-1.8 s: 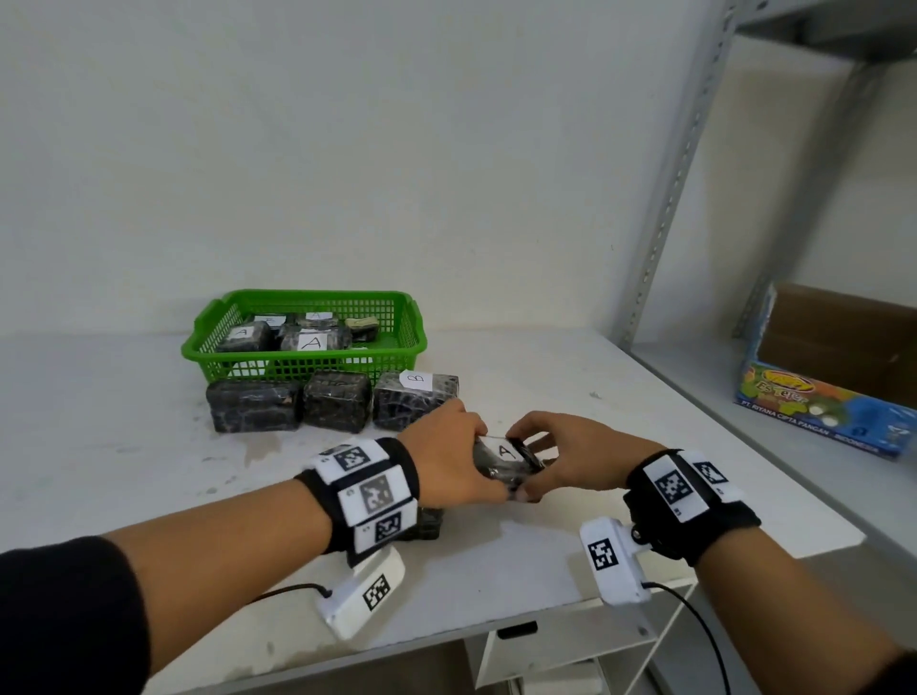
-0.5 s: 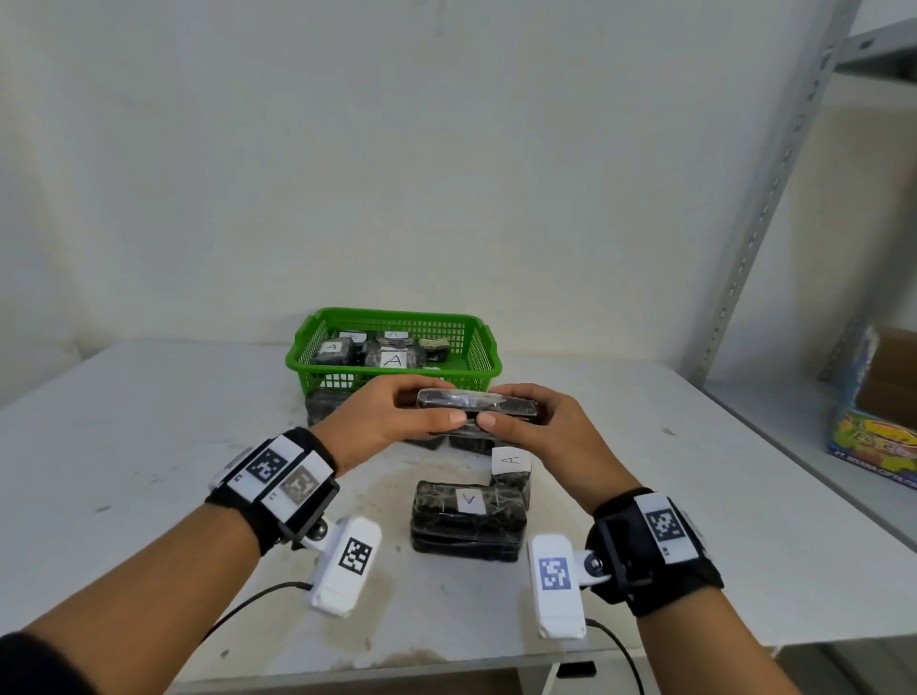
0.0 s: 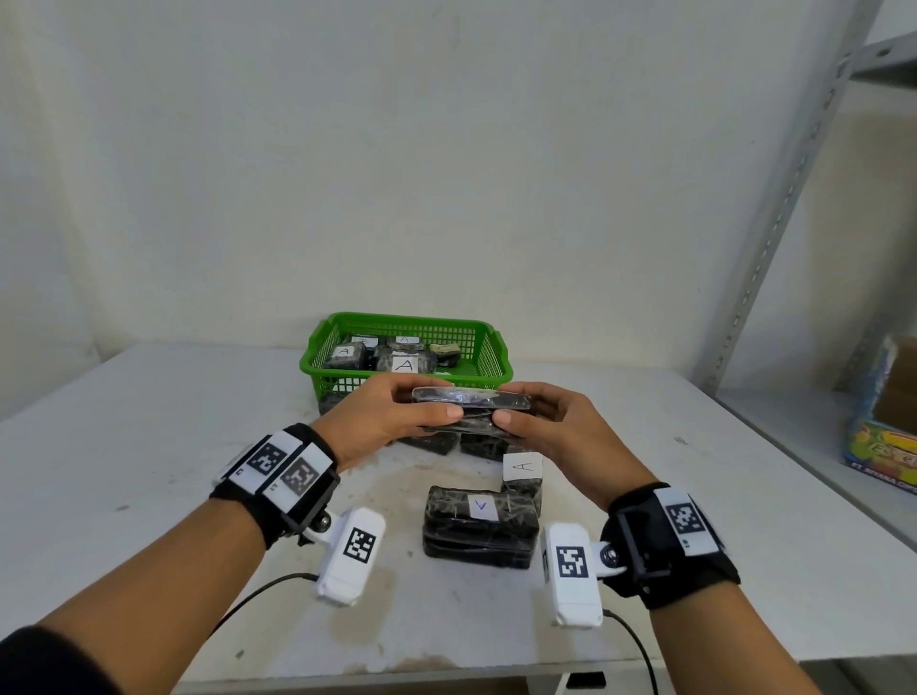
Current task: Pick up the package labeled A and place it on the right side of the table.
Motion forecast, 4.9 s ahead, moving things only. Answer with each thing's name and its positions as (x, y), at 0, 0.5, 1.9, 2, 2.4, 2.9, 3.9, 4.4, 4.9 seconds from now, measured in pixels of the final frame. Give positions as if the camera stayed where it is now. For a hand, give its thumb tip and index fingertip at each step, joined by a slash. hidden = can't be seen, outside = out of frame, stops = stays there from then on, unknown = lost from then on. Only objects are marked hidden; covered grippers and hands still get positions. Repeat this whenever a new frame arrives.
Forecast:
flat black wrapped package labeled A: (470, 404) (481, 400) (482, 413) (481, 414) (483, 407) (484, 403) (483, 405) (488, 412) (491, 425)
left hand: (460, 419)/(459, 389) (469, 413)/(465, 384) (464, 404)/(464, 390) (463, 407)/(463, 391) (464, 410)/(465, 393) (465, 419)/(462, 375) (465, 401)/(468, 390) (468, 444)/(467, 372) (477, 410)/(484, 395)
right hand: (496, 421)/(499, 391) (486, 416)/(491, 390) (499, 394)/(492, 393) (496, 397)/(492, 395) (498, 407)/(492, 393) (506, 382)/(489, 388) (512, 400)/(495, 396) (509, 390)/(491, 404) (505, 399)/(493, 403)

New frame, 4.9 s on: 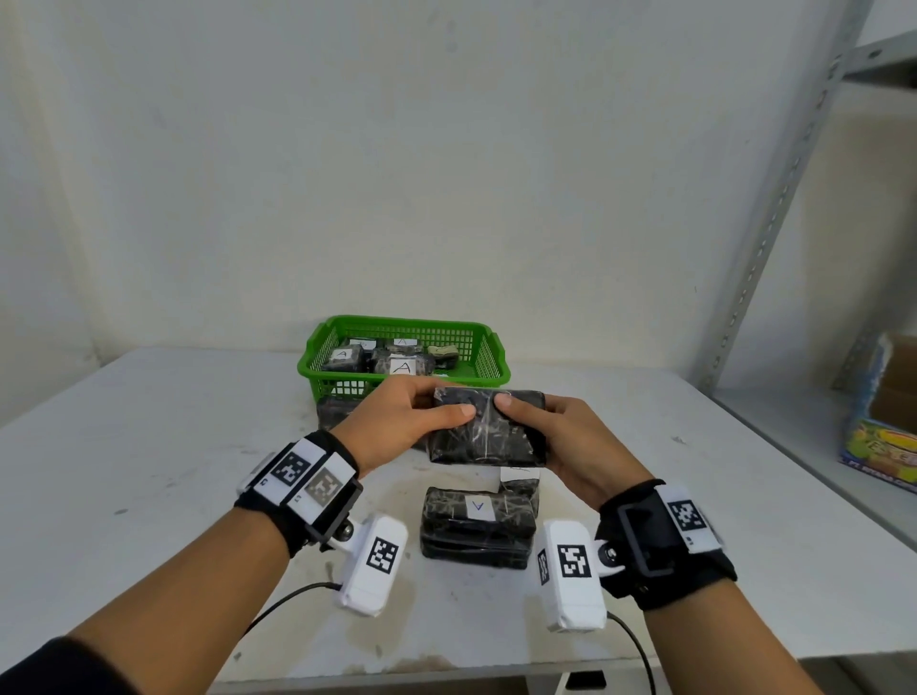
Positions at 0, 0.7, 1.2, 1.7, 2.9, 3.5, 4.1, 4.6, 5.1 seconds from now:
flat black wrapped package labeled A: (487, 426) (482, 407) (493, 402) (485, 410) (484, 412) (478, 433) (492, 413) (497, 422) (501, 414)
left hand: (473, 411)/(480, 396) (464, 406)/(464, 380) (458, 435)/(462, 388) (480, 420)/(484, 398) (482, 445)/(464, 373) (471, 430)/(467, 376) (483, 411)/(493, 412) (486, 418)/(494, 406) (493, 406)/(506, 406)
right hand: (500, 400)/(489, 404) (505, 402)/(499, 390) (526, 374)/(493, 380) (494, 405)/(487, 390) (491, 402)/(489, 390) (501, 393)/(497, 386) (505, 411)/(483, 405) (503, 424)/(487, 400) (507, 406)/(490, 394)

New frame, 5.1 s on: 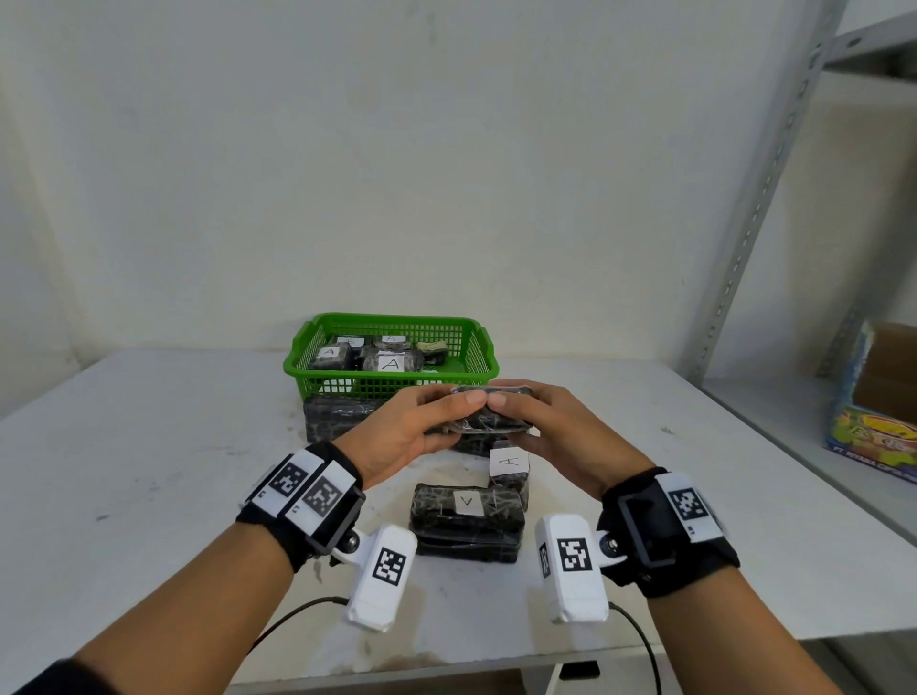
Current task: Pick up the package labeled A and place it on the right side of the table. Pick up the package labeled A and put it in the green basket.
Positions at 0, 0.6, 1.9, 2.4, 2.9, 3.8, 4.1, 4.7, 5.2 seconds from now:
flat black wrapped package labeled A: (487, 408) (483, 388) (642, 406) (637, 409) stops
left hand: (478, 401)/(492, 401) (450, 354)/(498, 407) (617, 384)/(613, 399) (612, 387)/(596, 393) (617, 398)/(607, 393) (541, 329)/(505, 299) (427, 352)/(408, 321) (325, 421)/(327, 393) (319, 432)/(316, 403)
right hand: (492, 400)/(476, 389) (516, 408)/(513, 394) (652, 395)/(653, 408) (649, 397)/(661, 404) (645, 400)/(665, 413) (553, 349)/(583, 317) (446, 363)/(482, 318) (322, 428)/(356, 386) (360, 422)/(364, 415)

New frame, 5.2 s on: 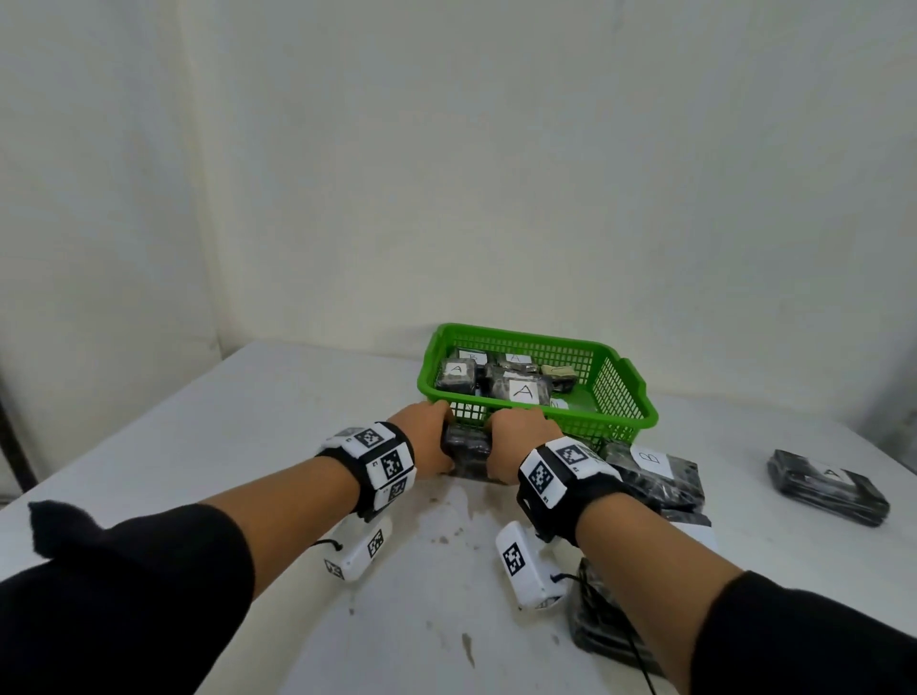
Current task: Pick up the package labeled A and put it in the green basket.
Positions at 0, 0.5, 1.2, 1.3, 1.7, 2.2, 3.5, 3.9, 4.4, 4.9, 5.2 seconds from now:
thick black wrapped package with cream A label: (467, 447) (472, 421) (555, 439) (575, 456) (626, 468) (621, 465) (617, 465) (617, 465) (631, 464) (630, 484) (620, 480)
left hand: (454, 464)/(450, 429) (450, 423)/(450, 396) (536, 425)/(543, 428) (570, 439)/(575, 439) (635, 488)/(617, 458) (622, 479)/(615, 465) (615, 472)/(608, 446) (617, 474)/(609, 449) (635, 507)/(622, 437) (638, 494)/(625, 452) (627, 501)/(622, 446)
right hand: (496, 457)/(498, 448) (487, 426)/(492, 399) (582, 478)/(600, 423) (608, 474)/(612, 441) (649, 492)/(646, 458) (659, 486)/(652, 452) (660, 483)/(649, 454) (664, 475)/(654, 451) (678, 461)/(646, 461) (668, 498)/(651, 459) (658, 500)/(652, 461)

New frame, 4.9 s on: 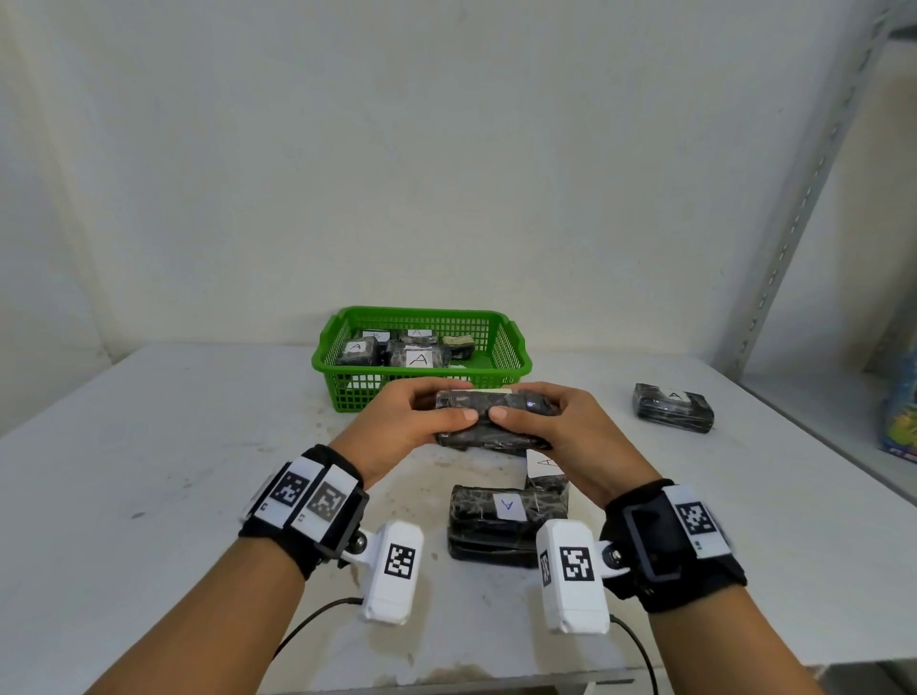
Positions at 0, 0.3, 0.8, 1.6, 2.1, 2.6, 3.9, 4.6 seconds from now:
thick black wrapped package with cream A label: (493, 418) (486, 417) (486, 403) (486, 418) (489, 414) (490, 394) (488, 405) (494, 414)
left hand: (476, 416)/(475, 388) (471, 425)/(471, 383) (474, 426)/(472, 369) (470, 412)/(469, 392) (472, 411)/(475, 386) (473, 419)/(467, 381) (484, 392)/(498, 399) (502, 448)/(476, 367)
right hand: (497, 415)/(500, 392) (497, 421)/(500, 394) (505, 389)/(495, 402) (501, 411)/(499, 402) (503, 399)/(506, 385) (520, 359)/(491, 376) (500, 384)/(488, 395) (502, 376)/(484, 409)

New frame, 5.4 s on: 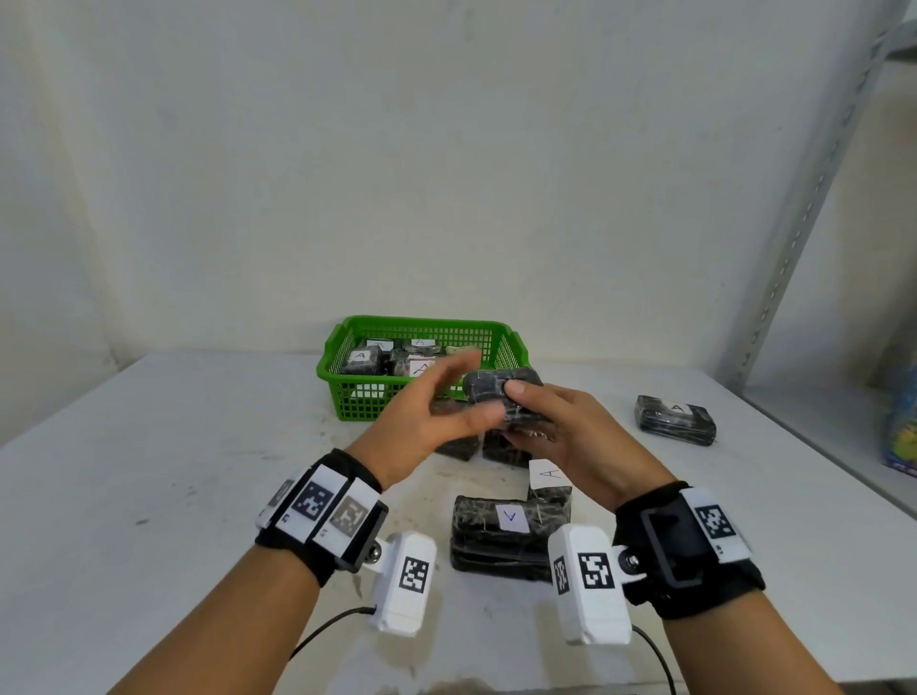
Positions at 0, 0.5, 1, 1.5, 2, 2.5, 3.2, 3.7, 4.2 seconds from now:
thick black wrapped package with cream A label: (503, 398) (500, 408) (491, 412) (497, 441) (497, 391) (482, 351) (474, 364) (467, 368) (478, 365)
left hand: (501, 409)/(491, 363) (495, 420)/(477, 374) (488, 447)/(474, 366) (484, 476)/(506, 390) (475, 374)/(478, 378) (376, 328)/(383, 328) (353, 340)/(348, 343) (341, 342)/(342, 351) (342, 346)/(343, 352)
right hand: (505, 388)/(489, 391) (506, 398)/(493, 388) (500, 438)/(499, 375) (511, 406)/(496, 411) (520, 361)/(516, 376) (498, 332)/(504, 340) (487, 353)/(496, 359) (485, 363)/(489, 364) (489, 346)/(501, 353)

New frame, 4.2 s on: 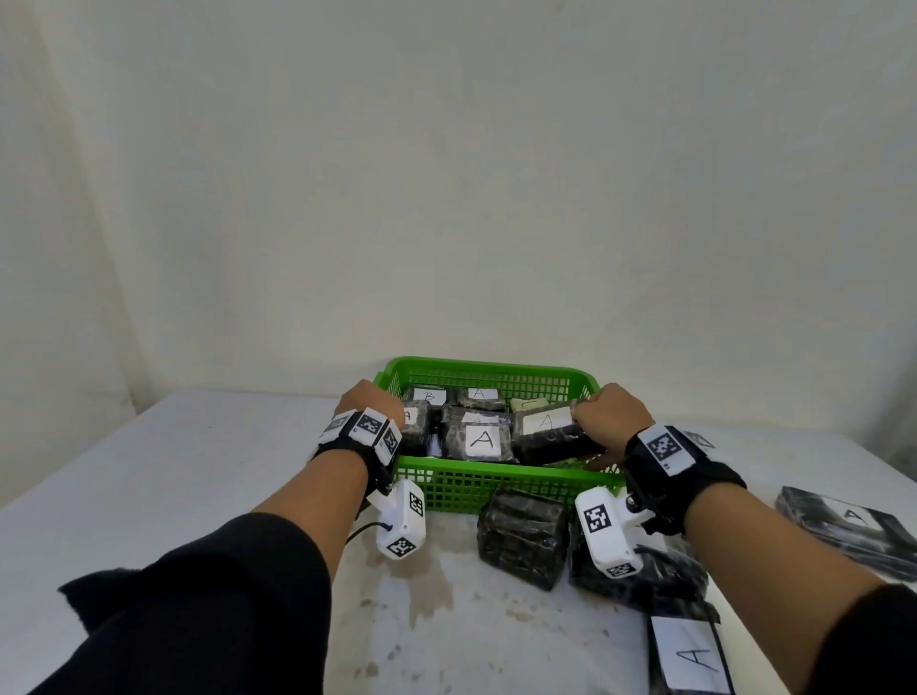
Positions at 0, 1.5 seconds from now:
right hand: (572, 410)/(585, 418) (565, 438)/(583, 433)

